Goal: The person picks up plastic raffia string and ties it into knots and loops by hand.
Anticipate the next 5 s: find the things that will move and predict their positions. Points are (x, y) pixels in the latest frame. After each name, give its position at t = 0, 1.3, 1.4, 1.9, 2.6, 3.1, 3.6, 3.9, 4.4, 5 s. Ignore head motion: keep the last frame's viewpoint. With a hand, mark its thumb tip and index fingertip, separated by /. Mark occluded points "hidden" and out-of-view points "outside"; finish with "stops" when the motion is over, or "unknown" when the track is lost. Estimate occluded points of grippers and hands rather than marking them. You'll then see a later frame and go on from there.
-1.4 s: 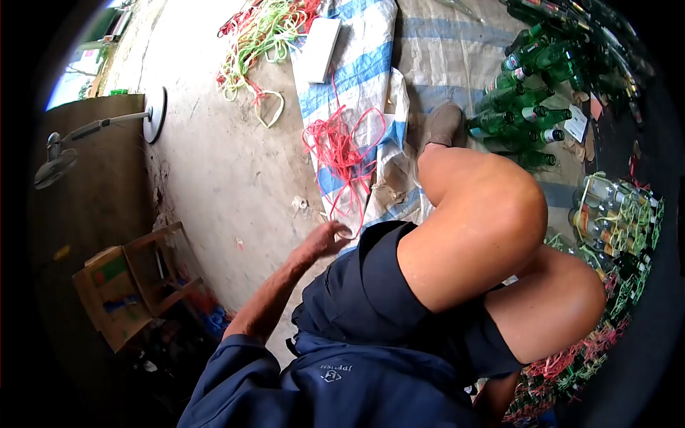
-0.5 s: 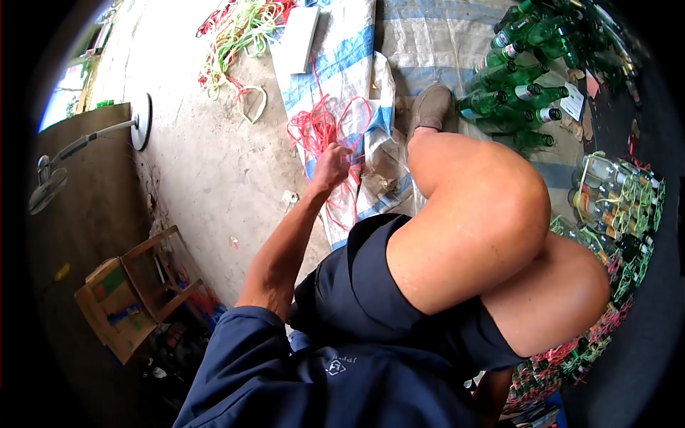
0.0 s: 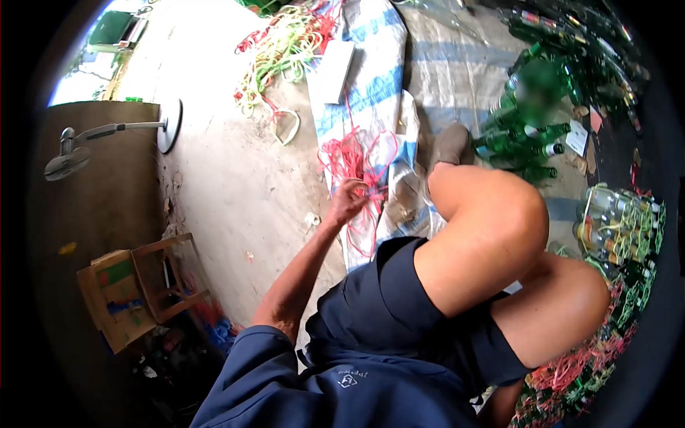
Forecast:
red raffia string with knotted loops: (364, 198) (359, 281) (345, 315) (389, 397) (387, 419) (364, 411) (360, 381) (352, 385) (339, 388) (366, 376)
tangled red raffia string bundle: (342, 158) (315, 179) (299, 184) (345, 339) (402, 352) (344, 326) (331, 364) (322, 351) (334, 346) (365, 331)
left hand: (366, 197)/(366, 187) (288, 177)/(295, 160) (266, 184)/(273, 161) (281, 288)/(279, 288) (400, 282)/(395, 218) (342, 235)/(355, 198) (349, 234)/(343, 189) (341, 238)/(335, 195) (348, 238)/(337, 202) (372, 254)/(361, 211)
right hand: (452, 182)/(468, 201) (605, 321)/(604, 307) (609, 327)/(613, 314) (441, 313)/(476, 261) (409, 256)/(398, 236) (407, 276)/(414, 240) (455, 329)/(433, 316) (430, 311)/(426, 277) (364, 300)/(391, 268) (403, 247)/(397, 236)

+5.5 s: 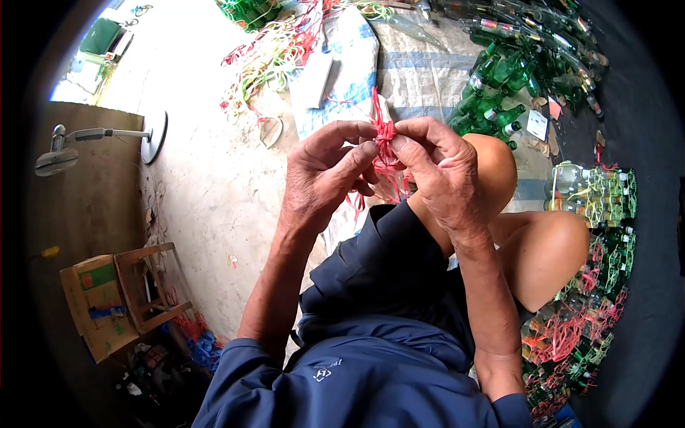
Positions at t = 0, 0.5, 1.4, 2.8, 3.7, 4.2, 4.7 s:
red raffia string with knotted loops: (387, 184) (383, 186) (383, 186) (384, 148) (263, 82) (350, 84) (507, 49)
tangled red raffia string bundle: (384, 134) (377, 141) (389, 146) (519, 63) (445, 127) hidden hidden
left hand: (370, 144)/(375, 135) (370, 147)/(368, 142) (368, 155)/(371, 142) (378, 152)/(380, 151) (237, 86)/(246, 78) (331, 77)/(335, 61) (455, 26)/(484, 20)
right hand: (399, 139)/(389, 135) (394, 145)/(388, 133) (407, 136)/(401, 129) (575, 78)/(556, 42) (468, 129)/(459, 111) (442, 60)/(405, 87) (547, 25)/(521, 11)

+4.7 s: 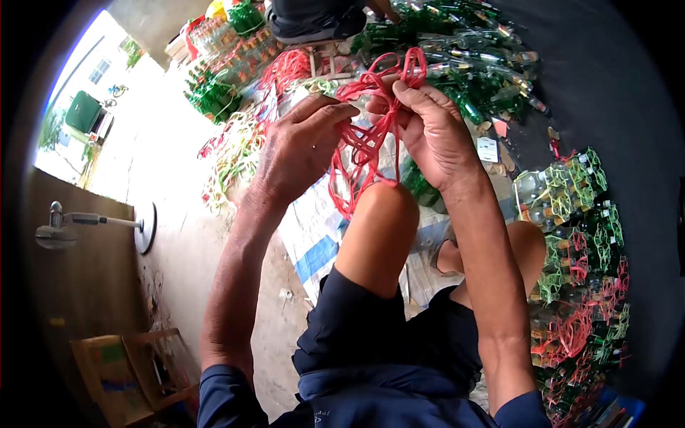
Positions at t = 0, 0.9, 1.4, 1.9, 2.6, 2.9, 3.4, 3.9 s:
red raffia string with knotted loops: (377, 123) (503, 203) (487, 215) (463, 223) (463, 235) (458, 239) (455, 245) (451, 244)
left hand: (335, 124)/(352, 109) (431, 206)/(452, 191) (475, 228)/(476, 217) (453, 226)/(461, 220) (451, 232)/(459, 242) (446, 236)/(455, 245) (445, 248)/(451, 251) (441, 246)/(445, 247)
right hand: (402, 84)/(383, 82) (535, 164)/(518, 158) (492, 196)/(481, 197) (474, 232)/(466, 215) (479, 241)/(471, 235) (473, 242)/(468, 239) stops

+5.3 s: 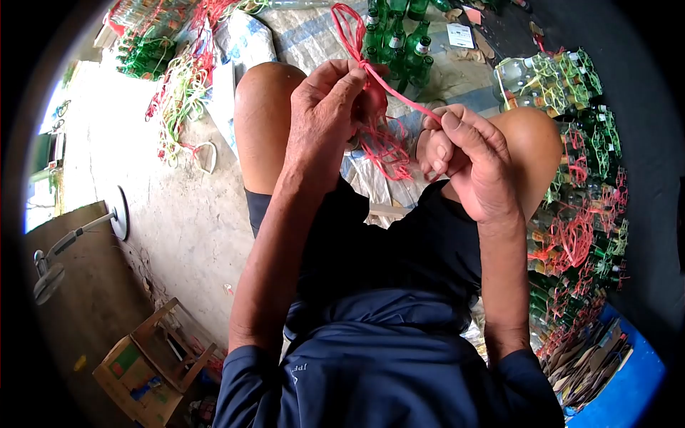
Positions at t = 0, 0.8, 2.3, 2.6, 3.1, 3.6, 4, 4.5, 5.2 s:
red raffia string with knotted loops: (367, 71) (349, 55) (469, 97) (466, 111) (465, 128) (468, 147) (451, 145) (437, 145) (444, 149)
left hand: (361, 71)/(376, 78) (331, 49)/(341, 52) (454, 110)/(453, 96) (448, 124)/(450, 112) (446, 150)/(448, 136) (449, 152)/(451, 109) (437, 150)/(437, 132) (420, 139)/(418, 142) (432, 142)/(428, 148)
right hand: (450, 116)/(431, 126) (553, 125)/(532, 112) (477, 120)/(485, 102) (473, 130)/(479, 124) (472, 137)/(474, 139) (472, 149)/(475, 148) (467, 141)/(457, 132) (454, 173)/(471, 164) (490, 157)/(476, 159)

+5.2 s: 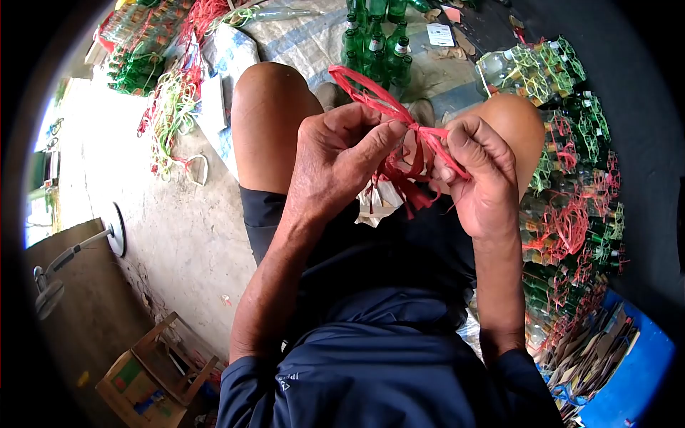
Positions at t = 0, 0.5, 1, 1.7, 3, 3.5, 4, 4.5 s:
red raffia string with knotted loops: (413, 131) (411, 127) (416, 134) (411, 135) (415, 167) stops
left hand: (401, 124)/(399, 132) (394, 123)/(397, 130) (395, 125)/(399, 138) (388, 131)/(400, 136) (409, 152)/(408, 151) (411, 166)/(408, 160) (406, 163)/(408, 162) (405, 164)/(404, 164)
right hand: (459, 133)/(447, 137) (477, 121)/(466, 108) (480, 116)/(468, 101) (464, 127)/(467, 110) (434, 151)/(431, 141) (427, 156)/(429, 136) (429, 154)/(433, 143) (432, 156)/(433, 148)

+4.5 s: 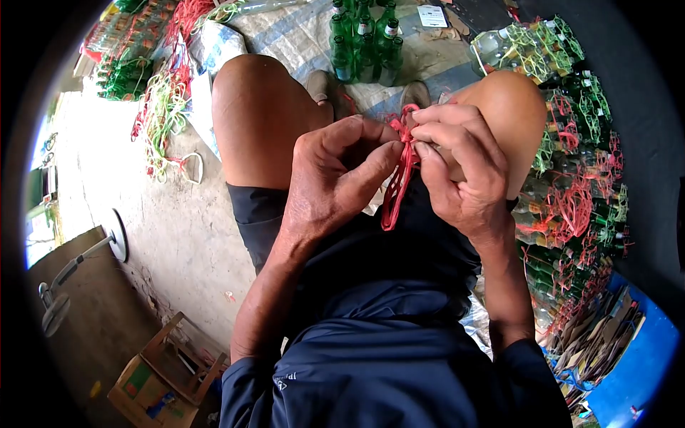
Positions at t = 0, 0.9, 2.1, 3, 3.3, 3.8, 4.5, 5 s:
red raffia string with knotted loops: (406, 148) (404, 156) (400, 156) (390, 169) (394, 174) (407, 163) (401, 142) (407, 144)
left hand: (395, 148)/(394, 148) (396, 155)/(399, 144) (389, 156)/(391, 148) (375, 160)/(378, 157) (379, 165)/(380, 163) (393, 160)/(384, 159) (383, 143)/(384, 136) (391, 148)/(387, 140)
right hand: (424, 138)/(424, 128) (422, 146)/(420, 138) (416, 148)/(418, 140) (401, 153)/(404, 149) (406, 158)/(407, 154) (413, 149)/(402, 150) (413, 155)/(420, 145) (416, 146)/(419, 147)

